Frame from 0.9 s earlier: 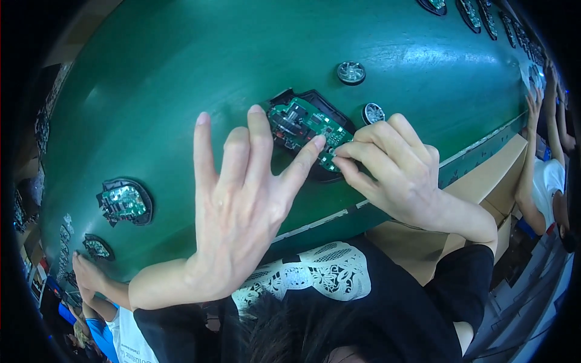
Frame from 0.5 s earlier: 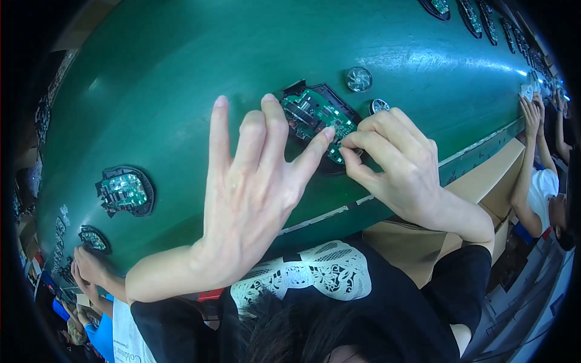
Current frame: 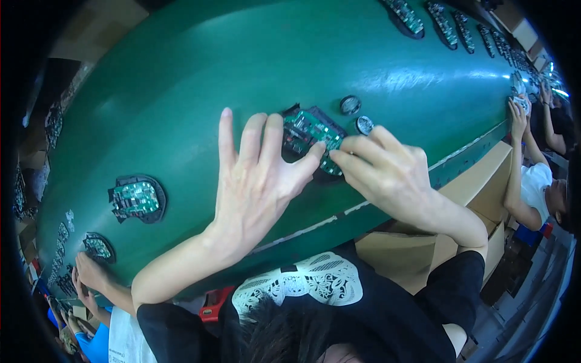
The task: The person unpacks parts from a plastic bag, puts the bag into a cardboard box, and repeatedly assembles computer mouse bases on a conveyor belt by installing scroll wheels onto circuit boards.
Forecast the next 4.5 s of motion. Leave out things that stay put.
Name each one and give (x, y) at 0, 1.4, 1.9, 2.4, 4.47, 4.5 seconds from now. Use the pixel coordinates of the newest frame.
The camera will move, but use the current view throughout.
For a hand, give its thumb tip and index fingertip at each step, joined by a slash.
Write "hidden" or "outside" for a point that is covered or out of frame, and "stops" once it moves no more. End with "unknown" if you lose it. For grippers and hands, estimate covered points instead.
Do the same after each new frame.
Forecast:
black mouse base with green circuit board: (313, 139) (359, 5) stops
black mouse base with green circuit board: (138, 200) (263, 149) (320, 158) (323, 157) (318, 163) (319, 163)
black and silver scroll wheel: (350, 105) (348, 112) (319, 144) hidden (298, 151) (299, 151)
left hand: (285, 165)/(313, 141) (245, 190)/(267, 130) (277, 196)/(319, 162) (278, 200)/(321, 161) (270, 194)/(319, 168) (271, 193)/(320, 167)
right hand: (352, 164)/(338, 148) (351, 128)/(343, 92) (325, 155)/(316, 125) (332, 149)/(314, 123) (355, 192)/(347, 178) (358, 192)/(350, 176)

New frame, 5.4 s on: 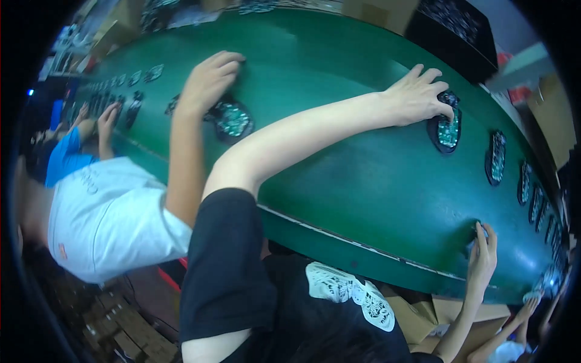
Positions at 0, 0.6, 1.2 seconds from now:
black mouse base with green circuit board: (231, 121) (233, 116) (434, 189)
left hand: (430, 121)/(447, 117) (272, 139)/(272, 105) (414, 228)/(446, 229)
right hand: (475, 244)/(476, 224) (475, 233)/(480, 216) (467, 235)/(479, 216)

